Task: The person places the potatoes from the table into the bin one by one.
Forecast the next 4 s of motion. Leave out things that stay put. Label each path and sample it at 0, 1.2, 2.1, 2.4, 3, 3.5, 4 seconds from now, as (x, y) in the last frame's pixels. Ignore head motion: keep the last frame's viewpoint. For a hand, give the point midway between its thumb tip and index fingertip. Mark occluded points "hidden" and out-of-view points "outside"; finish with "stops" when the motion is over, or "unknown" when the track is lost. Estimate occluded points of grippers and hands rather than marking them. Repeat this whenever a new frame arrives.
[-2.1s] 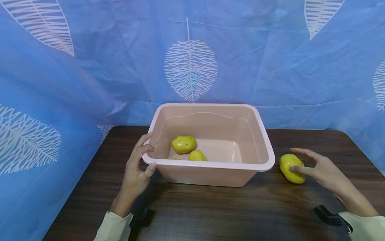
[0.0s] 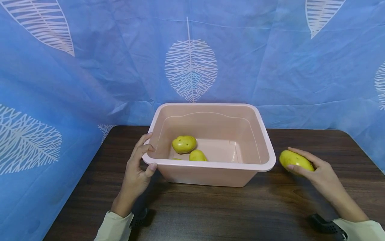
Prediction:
yellow potato: (296, 162) (301, 151) (284, 143) (269, 141) (242, 129) (231, 115) (220, 116)
right hand: (295, 155) (299, 142) (282, 135) (266, 132) (238, 121) (226, 108) (216, 110)

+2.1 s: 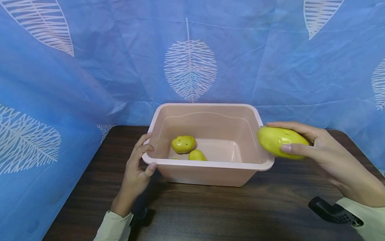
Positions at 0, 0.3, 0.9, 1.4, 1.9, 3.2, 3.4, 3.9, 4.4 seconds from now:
yellow potato: (283, 143) (268, 140) (241, 128) (230, 115) (220, 115) (223, 156) stops
right hand: (281, 134) (265, 132) (237, 121) (226, 108) (215, 110) (212, 119) (212, 119) (209, 120) (216, 125)

